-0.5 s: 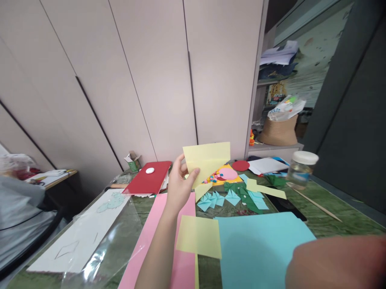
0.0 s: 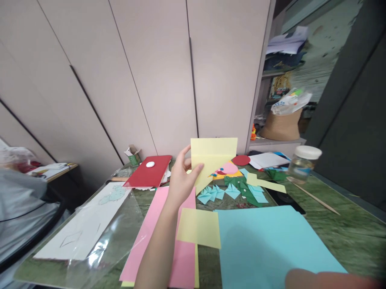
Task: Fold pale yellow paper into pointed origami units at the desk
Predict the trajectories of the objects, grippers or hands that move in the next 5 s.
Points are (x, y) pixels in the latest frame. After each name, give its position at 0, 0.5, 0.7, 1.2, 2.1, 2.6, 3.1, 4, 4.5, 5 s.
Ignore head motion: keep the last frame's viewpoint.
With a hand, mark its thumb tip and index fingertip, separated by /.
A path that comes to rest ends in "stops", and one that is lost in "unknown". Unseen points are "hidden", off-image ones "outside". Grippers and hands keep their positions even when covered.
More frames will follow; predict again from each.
pale yellow paper with a diagonal edge: (211, 157) (215, 157) (222, 158) (221, 179) (217, 175) (216, 172) (215, 172) (214, 165) stops
left hand: (203, 163)/(190, 146) (206, 164)/(186, 141) (209, 168)/(187, 141) (198, 168)/(212, 171) (201, 157)/(208, 153) (202, 157)/(209, 154) (202, 157)/(212, 154) (213, 169)/(210, 151) stops

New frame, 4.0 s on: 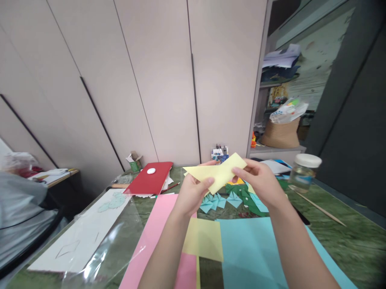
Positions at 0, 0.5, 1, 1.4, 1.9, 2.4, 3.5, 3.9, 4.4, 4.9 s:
right hand: (231, 169)/(231, 171) (229, 168)/(232, 173) (236, 162)/(235, 172) (227, 167)/(225, 166) (222, 172)/(223, 166) (226, 167)/(226, 167) (228, 166)/(229, 175) (240, 159)/(237, 176) (235, 162)/(234, 178) (237, 160)/(232, 177)

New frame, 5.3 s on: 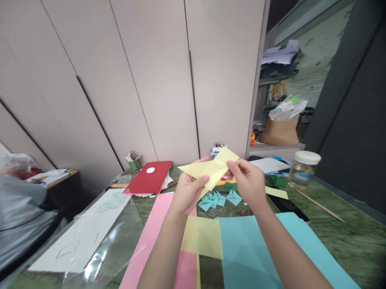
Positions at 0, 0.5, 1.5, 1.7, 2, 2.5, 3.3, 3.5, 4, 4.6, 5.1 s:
left hand: (212, 175)/(208, 158) (211, 175)/(207, 158) (209, 174)/(205, 158) (209, 174)/(205, 158) (208, 173)/(204, 159) (209, 173)/(205, 158) (209, 171)/(206, 164) (210, 171)/(206, 162) (208, 171)/(201, 172) (210, 173)/(206, 167) (209, 172)/(206, 157)
right hand: (228, 162)/(228, 175) (225, 163)/(227, 176) (222, 165)/(223, 178) (221, 166)/(224, 179) (224, 163)/(222, 178) (221, 166)/(225, 179) (222, 165)/(222, 174) (220, 166)/(223, 177) (220, 166)/(222, 177) (228, 162)/(228, 171) (232, 160)/(233, 174)

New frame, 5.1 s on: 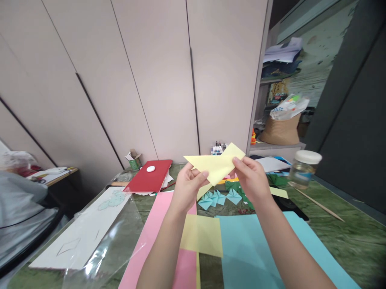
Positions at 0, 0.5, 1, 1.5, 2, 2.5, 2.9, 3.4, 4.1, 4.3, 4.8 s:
left hand: (210, 171)/(206, 156) (203, 172)/(195, 160) (208, 174)/(215, 171) (212, 176)/(213, 164) (213, 176)/(216, 168) (214, 177)/(217, 166) (214, 177)/(217, 165) stops
right hand: (233, 158)/(234, 173) (237, 158)/(234, 171) (234, 161)/(233, 172) (231, 161)/(225, 160) (229, 163)/(224, 163) (222, 167)/(219, 164) (223, 167)/(219, 164) (223, 167)/(219, 164) (231, 162)/(226, 165) (238, 158)/(236, 164) (243, 156)/(243, 170)

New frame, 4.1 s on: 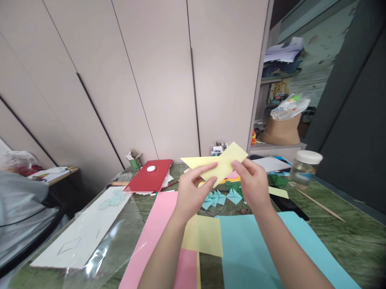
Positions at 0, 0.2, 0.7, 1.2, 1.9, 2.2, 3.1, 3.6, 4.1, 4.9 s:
right hand: (232, 162)/(227, 165) (239, 157)/(237, 164) (244, 156)/(244, 170) (225, 165)/(231, 178) (220, 169)/(221, 178) (219, 170)/(221, 178) (217, 175)/(218, 181) (217, 176)/(216, 181) (216, 176)/(216, 184) (217, 174)/(218, 183)

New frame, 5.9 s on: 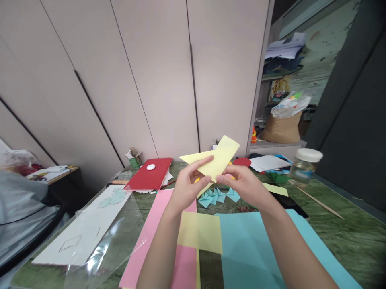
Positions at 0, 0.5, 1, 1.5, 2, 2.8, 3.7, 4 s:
left hand: (214, 176)/(212, 158) (202, 168)/(207, 157) (198, 165)/(208, 161) (210, 173)/(207, 156) (217, 174)/(192, 144) (219, 176)/(199, 144) (216, 179)/(203, 148) (217, 177)/(203, 147)
right hand: (215, 176)/(214, 182) (212, 179)/(207, 183) (211, 187)/(211, 192) (215, 174)/(217, 180) (217, 170)/(217, 173) (220, 168)/(220, 169) (229, 167)/(232, 148) (219, 170)/(226, 146)

